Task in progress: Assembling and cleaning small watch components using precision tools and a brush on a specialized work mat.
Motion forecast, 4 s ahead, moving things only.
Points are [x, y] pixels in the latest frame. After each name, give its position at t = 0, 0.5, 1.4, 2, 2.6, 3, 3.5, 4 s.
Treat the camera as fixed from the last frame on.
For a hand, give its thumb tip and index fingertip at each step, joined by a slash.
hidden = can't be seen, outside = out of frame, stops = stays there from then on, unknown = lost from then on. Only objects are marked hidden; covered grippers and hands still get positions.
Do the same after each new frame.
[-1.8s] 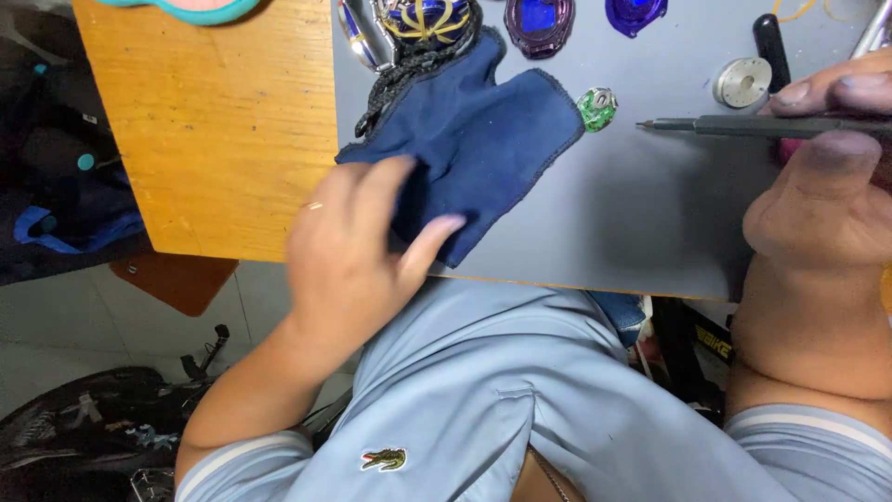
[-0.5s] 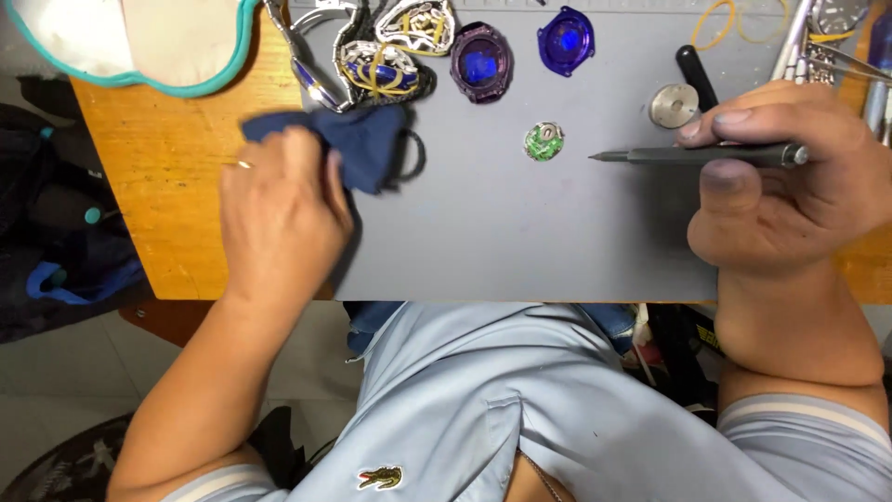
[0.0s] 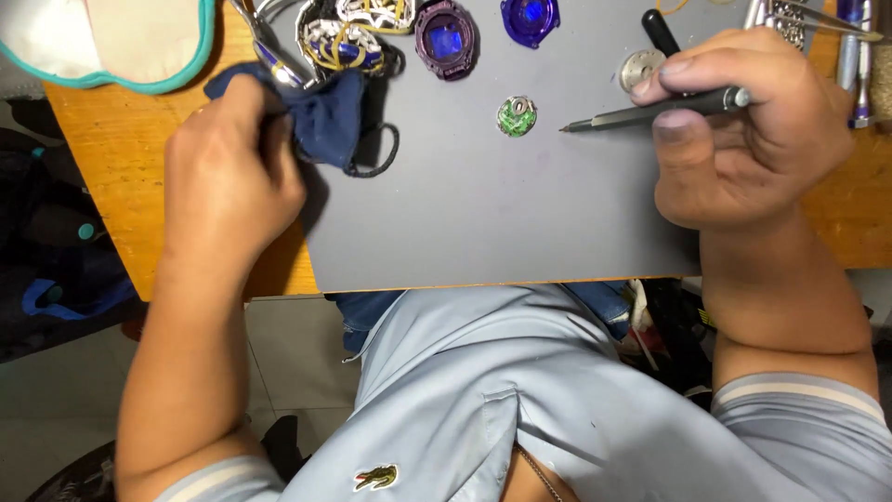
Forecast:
navy blue cloth pouch: [314, 114] [226, 91] [303, 104] stops
dark grey precision screwdriver: [658, 110] [680, 99] [671, 76] [605, 69] [593, 33] stops
watch module with green circuit board and dark display: [516, 116] [516, 116] [528, 117] [551, 104] [567, 103] [572, 101] [561, 101] [554, 102]
left hand: [275, 127]/[262, 127] [161, 94]/[169, 104] [531, 137]/[503, 108] [548, 122]/[550, 66] [556, 117]/[559, 56] [547, 106]/[555, 72] [544, 113]/[549, 91] [548, 127]/[552, 58]
right hand: [674, 101]/[679, 72] [712, 95]/[711, 58] [672, 31]/[700, 21] [580, 63]/[592, 29] [575, 115]/[585, 60] [578, 109]/[588, 63] [559, 102]/[582, 74] [563, 103]/[576, 106]

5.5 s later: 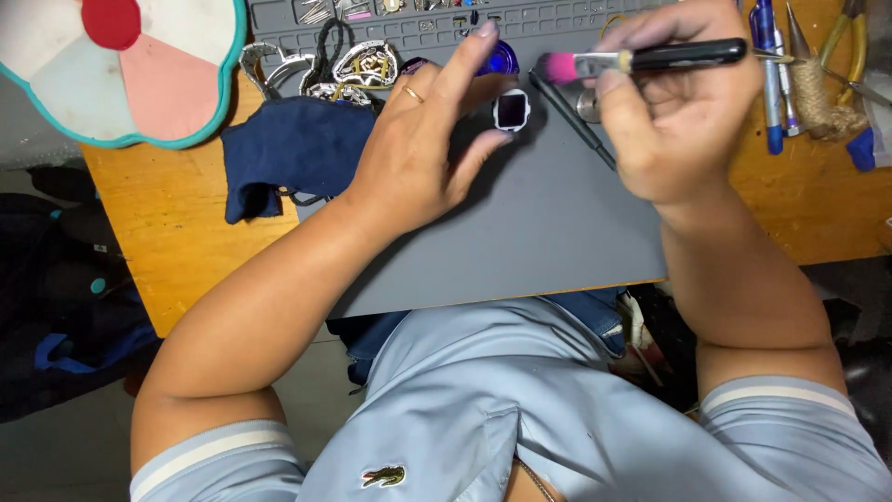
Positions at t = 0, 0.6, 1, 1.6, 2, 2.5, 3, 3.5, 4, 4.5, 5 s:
watch module with green circuit board and dark display: [511, 110] [511, 112] [511, 114] [511, 110] [514, 106] [515, 104] [517, 102] [520, 117] [525, 122] [536, 131] [525, 138]
black-handled brush with pink bristles: [641, 59] [610, 108] [606, 102] [622, 87] [646, 93] [679, 64] [597, 130] [623, 125] [617, 117] [607, 119] [594, 125]
left hand: [509, 133]/[480, 37] [506, 139]/[445, 23] [516, 148]/[445, 22] [513, 141]/[450, 20] [509, 136]/[449, 24] [505, 130]/[441, 23] [496, 139]/[424, 32] [510, 151]/[437, 40] [515, 155]/[449, 47] [513, 142]/[513, 115] [522, 155]/[524, 103]
right hand: [611, 60]/[639, 41] [583, 120]/[614, 87] [578, 100]/[605, 82] [595, 87]/[622, 69] [615, 97]/[651, 74] [651, 66]/[694, 38] [562, 135]/[603, 114] [563, 127]/[571, 95] [558, 126]/[554, 98] [545, 134]/[549, 142] [536, 147]/[544, 149]

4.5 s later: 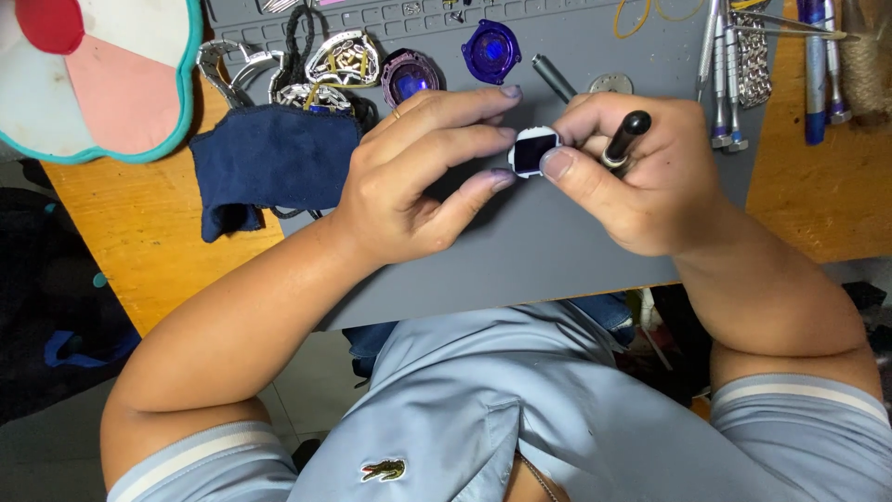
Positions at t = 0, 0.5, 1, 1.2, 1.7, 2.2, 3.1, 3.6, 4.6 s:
watch module with green circuit board and dark display: [535, 152] [522, 159] [513, 164] [513, 166] [510, 163] [380, 75] [443, 117] [488, 131] [486, 156]
black-handled brush with pink bristles: [620, 145] [607, 146] [635, 271] [647, 325] [680, 474] [572, 199] stops
left hand: [508, 170]/[508, 139] [518, 187]/[520, 126] [508, 188]/[510, 129] [508, 190]/[511, 131] [508, 186]/[508, 130] [410, 106]/[354, 58] [458, 146]/[427, 88] [492, 162]/[484, 96] [483, 180]/[473, 111]
right hand: [546, 152]/[552, 159] [537, 161]/[546, 164] [623, 429]/[588, 400] [580, 404]/[552, 371] [596, 354]/[584, 305] [512, 383]/[495, 358] [505, 288]/[517, 286] [504, 325]/[531, 313] [588, 140]/[562, 75]

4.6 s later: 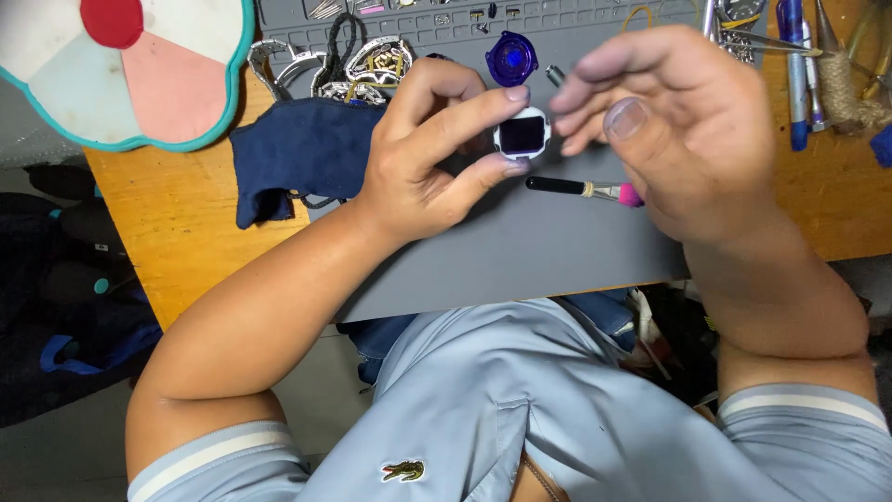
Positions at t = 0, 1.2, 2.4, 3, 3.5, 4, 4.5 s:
watch module with green circuit board and dark display: [521, 134] [567, 85] [539, 118] [520, 130] [512, 130] stops
dark purple watch case: [438, 61] [447, 87] [504, 122] stops
left hand: [517, 156]/[513, 94] [438, 127]/[425, 42] [493, 149]/[481, 101] [488, 145]/[452, 157] [496, 154]/[460, 158] stops
right hand: [615, 112]/[586, 67] [564, 104]/[565, 50] [547, 141]/[538, 87] [526, 146]/[524, 102] [517, 149]/[517, 107] stops

